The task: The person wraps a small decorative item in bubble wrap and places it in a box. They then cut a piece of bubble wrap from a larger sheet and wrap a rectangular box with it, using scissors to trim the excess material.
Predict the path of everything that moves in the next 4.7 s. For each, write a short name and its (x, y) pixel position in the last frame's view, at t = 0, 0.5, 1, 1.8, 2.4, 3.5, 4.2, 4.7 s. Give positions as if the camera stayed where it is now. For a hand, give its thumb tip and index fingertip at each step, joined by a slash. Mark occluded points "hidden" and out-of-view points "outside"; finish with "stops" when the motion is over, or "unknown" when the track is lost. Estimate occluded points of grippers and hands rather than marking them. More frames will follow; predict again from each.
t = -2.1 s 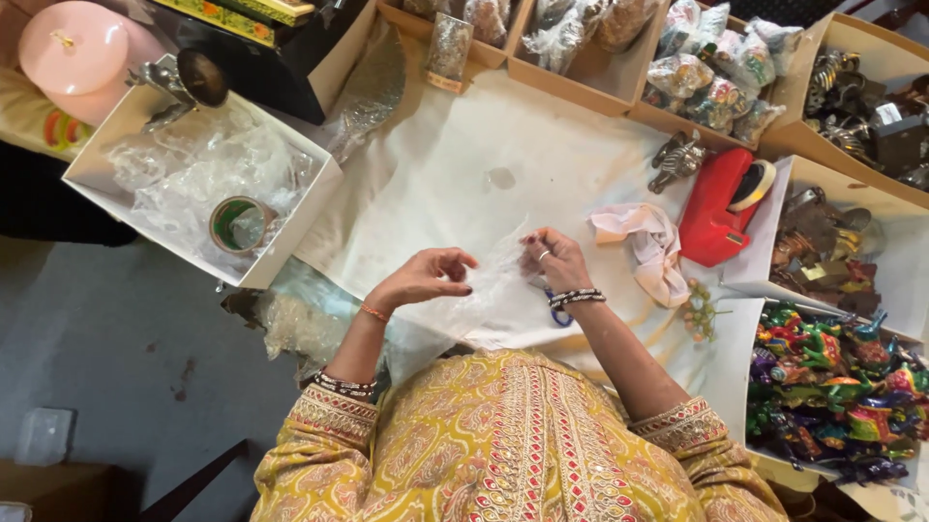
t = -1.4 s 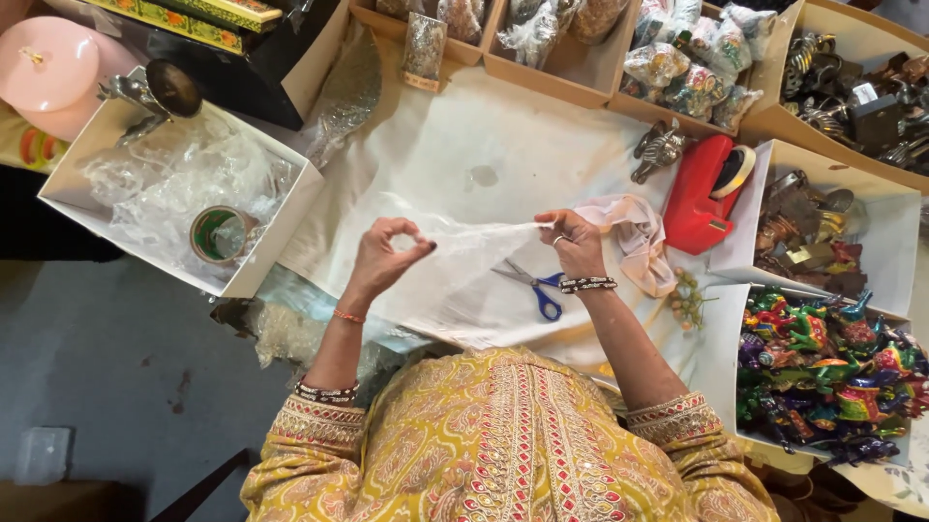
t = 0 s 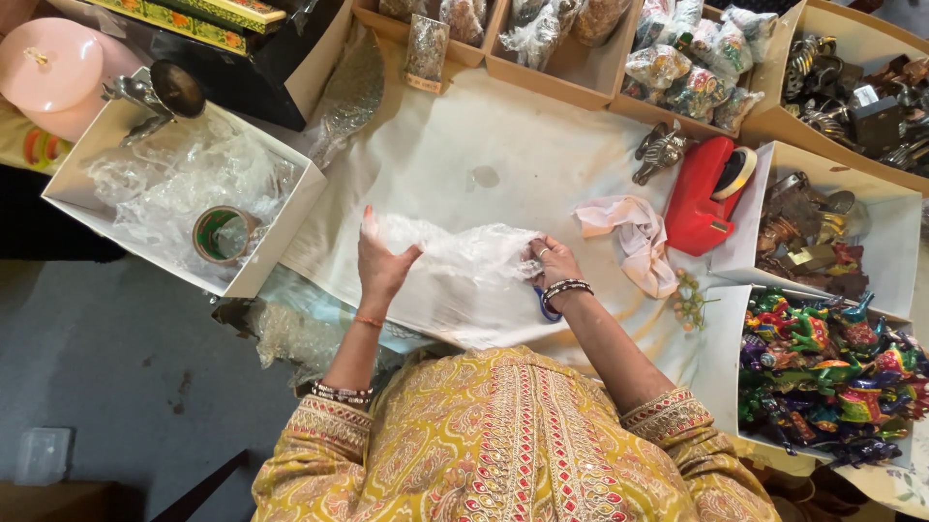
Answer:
clear bubble wrap sheet: (457, 257) (444, 266) (449, 268) (462, 290) (466, 289) (415, 245) (465, 248) (496, 255)
blue-handled scissors: (541, 296) (541, 296) (541, 296) hidden hidden (555, 280) (646, 334) (646, 334)
left hand: (423, 244)/(377, 212) (384, 216)/(385, 226) (359, 212)/(343, 202) (465, 240)/(463, 250) (453, 235)/(450, 238) (469, 295)/(459, 261) (503, 282)/(508, 270) (502, 317)/(520, 299)
right hand: (533, 239)/(528, 243) (535, 261)/(533, 254) (541, 251)/(535, 254) (508, 269)/(507, 265) (514, 263)/(521, 260) (547, 290)/(552, 281) (549, 302)/(551, 291) (524, 287)/(521, 258)

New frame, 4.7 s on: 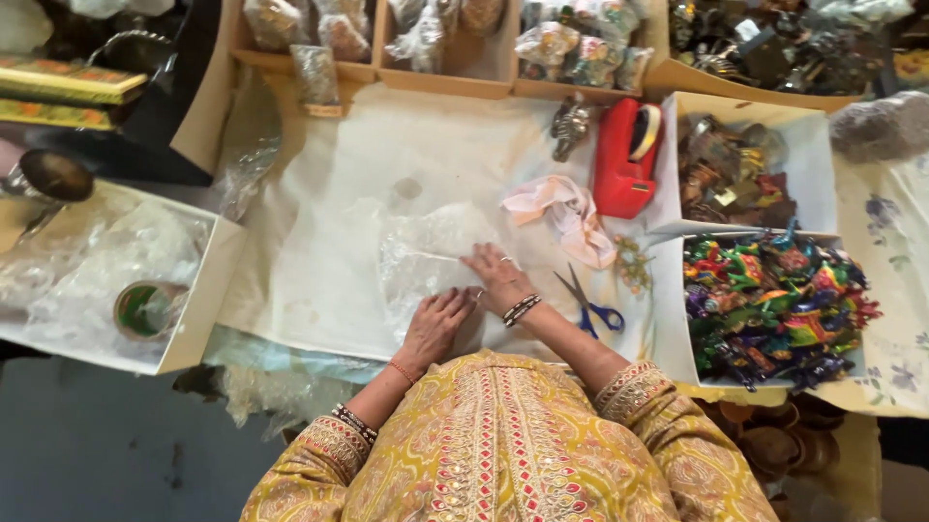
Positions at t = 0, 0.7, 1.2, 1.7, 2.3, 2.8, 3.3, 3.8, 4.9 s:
clear bubble wrap sheet: (436, 264) (444, 287) (453, 285) (447, 281) (452, 278) (442, 265) (441, 260) (433, 263) (457, 257)
left hand: (456, 323)/(469, 301) (464, 289)/(458, 244) (461, 287)/(434, 232) (453, 280)/(431, 230) (461, 224)/(452, 222) (405, 182)/(398, 174) (425, 286)/(406, 248) (400, 305)/(401, 302) (415, 263)/(400, 234)
right hand: (471, 288)/(462, 261) (484, 309)/(478, 261) (529, 293)/(543, 265) (466, 293)/(463, 272) (484, 305)/(470, 278) (484, 298)/(476, 264) (471, 309)/(478, 255) stops

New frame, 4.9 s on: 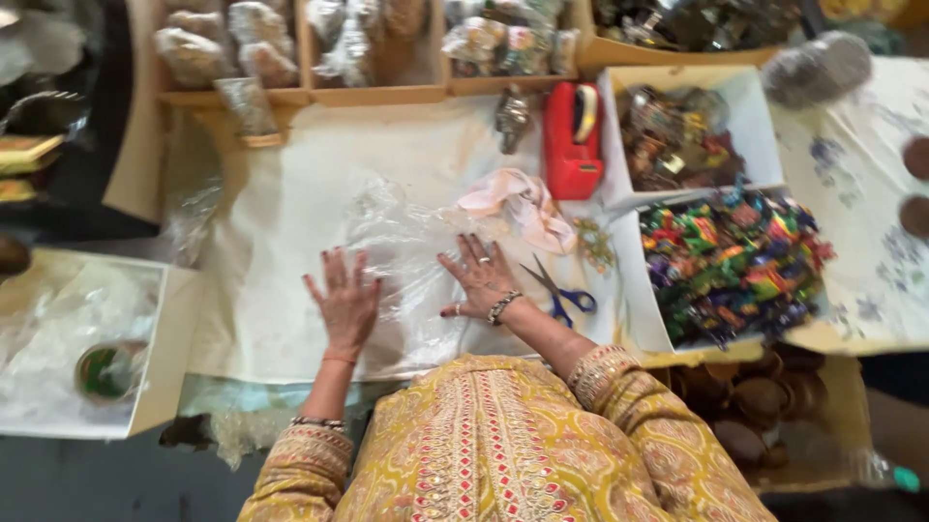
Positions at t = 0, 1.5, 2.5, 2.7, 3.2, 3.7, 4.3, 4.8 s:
clear bubble wrap sheet: (411, 268) (345, 305) stops
long painted floral box with lid: hidden outside (129, 224) (339, 271) (403, 279) (391, 281) stops
left hand: (376, 278)/(356, 251) outside (176, 251)/(134, 215) (341, 287)/(319, 248) (410, 289)/(383, 258) (367, 276)/(388, 267) (384, 277)/(387, 261) (373, 278)/(388, 261)
right hand: (443, 316)/(438, 255) (449, 321)/(445, 260) (444, 317)/(440, 258) (442, 320)/(438, 260) (445, 289)/(448, 260) (425, 319)/(429, 264) (415, 304)/(420, 254) (416, 304)/(418, 253)

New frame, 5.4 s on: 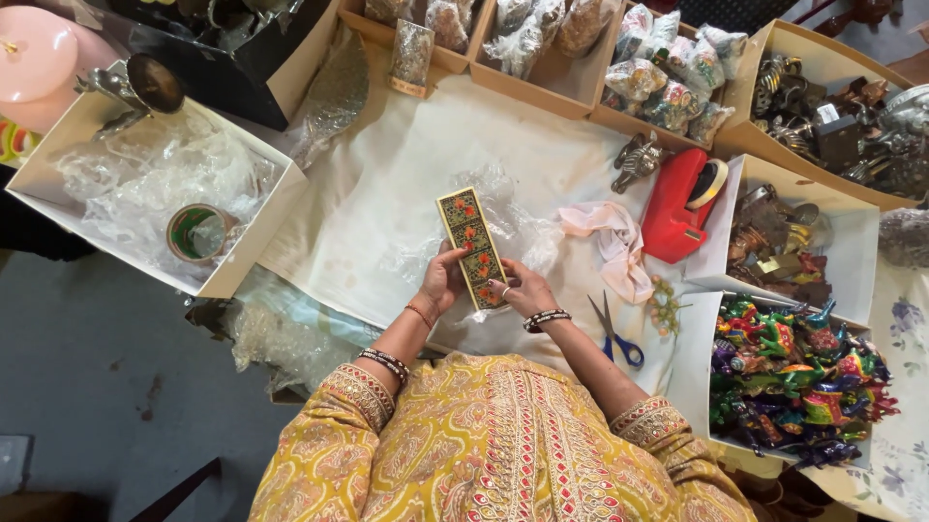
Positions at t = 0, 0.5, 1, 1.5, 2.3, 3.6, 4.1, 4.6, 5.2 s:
clear bubble wrap sheet: (486, 244) (486, 244) (469, 246) (477, 256) (488, 258) (504, 239) (517, 234) (524, 238) (503, 237)
long painted floral box with lid: (473, 249) (508, 244) (508, 221) (479, 245) (481, 247) (499, 258) (501, 260) (502, 257) (485, 256)
left hand: (464, 249)/(468, 236) (486, 301)/(487, 266) (503, 330)/(503, 287) (497, 345)/(501, 336) (459, 302)/(455, 300) (494, 238)/(488, 231) (493, 236)/(488, 233) (487, 231)/(484, 228) (440, 195)/(444, 191)
right hand: (492, 283)/(497, 259) (521, 275)/(519, 270) (513, 266)/(538, 240) (489, 290)/(500, 264) (502, 292)/(509, 251) (521, 288)/(516, 255) (548, 298)/(553, 289) (570, 264)/(585, 247) (509, 280)/(505, 254)

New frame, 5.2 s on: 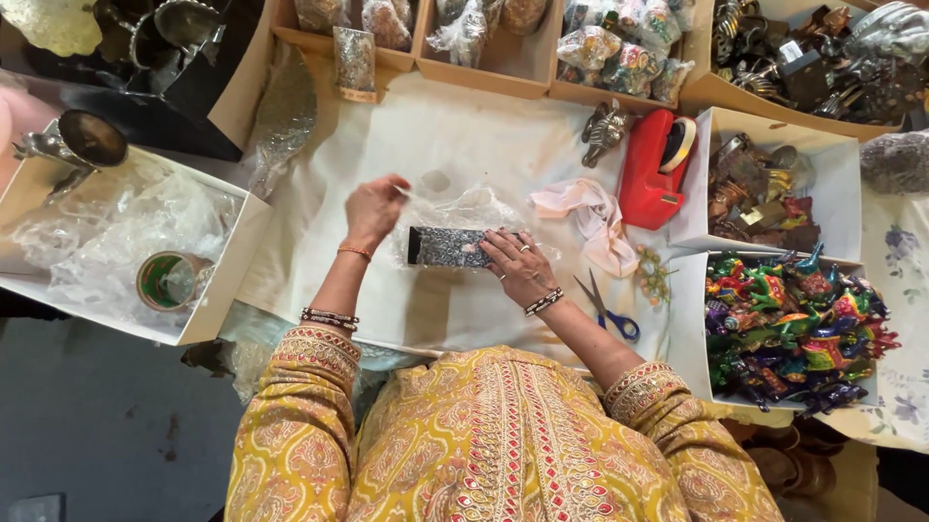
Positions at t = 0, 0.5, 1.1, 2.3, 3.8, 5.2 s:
left hand: (405, 194)/(409, 190) (469, 259)/(471, 238) (469, 261)/(472, 240) (468, 259)/(459, 248) (408, 249)/(408, 234) (445, 263)/(451, 239)
right hand: (490, 267)/(481, 242) (492, 265)/(485, 243) (481, 221)/(497, 199) (495, 263)/(495, 248) (499, 267)/(455, 251) (555, 306)/(550, 284)

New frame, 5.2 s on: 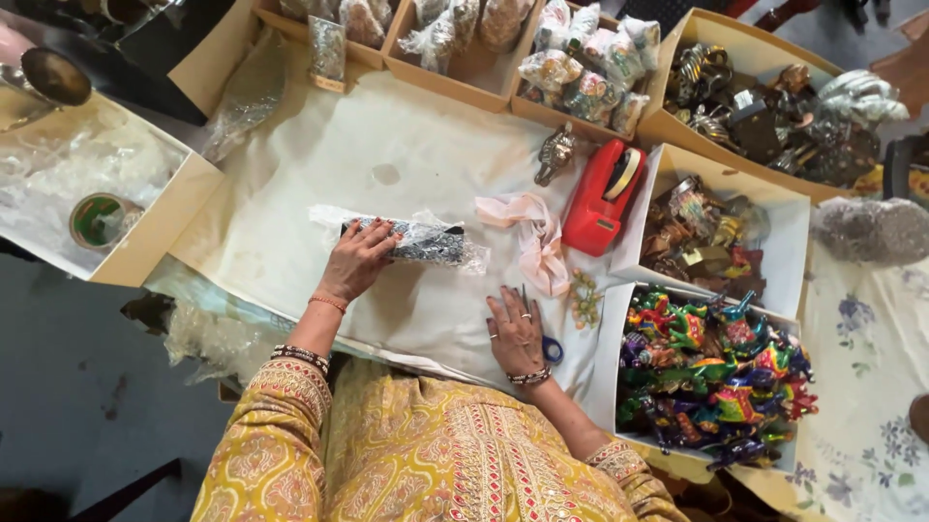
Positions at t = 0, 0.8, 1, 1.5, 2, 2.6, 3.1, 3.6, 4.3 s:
clear bubble wrap sheet: (409, 239) (390, 234) (384, 235) (393, 229) (403, 230) (398, 232) (408, 211) (408, 193) (408, 194)
long painted floral box with lid: (406, 241) (394, 238) (391, 237) (399, 234) (412, 236) (404, 235) (409, 213) (414, 196) (412, 196)
left hand: (389, 260)/(398, 237) (386, 256)/(397, 234) (383, 256)/(393, 236) (383, 253)/(395, 233) (388, 260)/(393, 236) (387, 257)/(400, 234) (388, 238)/(403, 222) (374, 219)/(382, 185) (390, 195)/(399, 178)
right hand: (492, 322)/(490, 299) (399, 244)/(377, 203) (405, 248)/(398, 231) (442, 275)/(447, 279) (333, 253)/(332, 208) (433, 275)/(423, 242) (462, 241)/(436, 219) (464, 231)/(443, 202) (462, 232)/(441, 201)

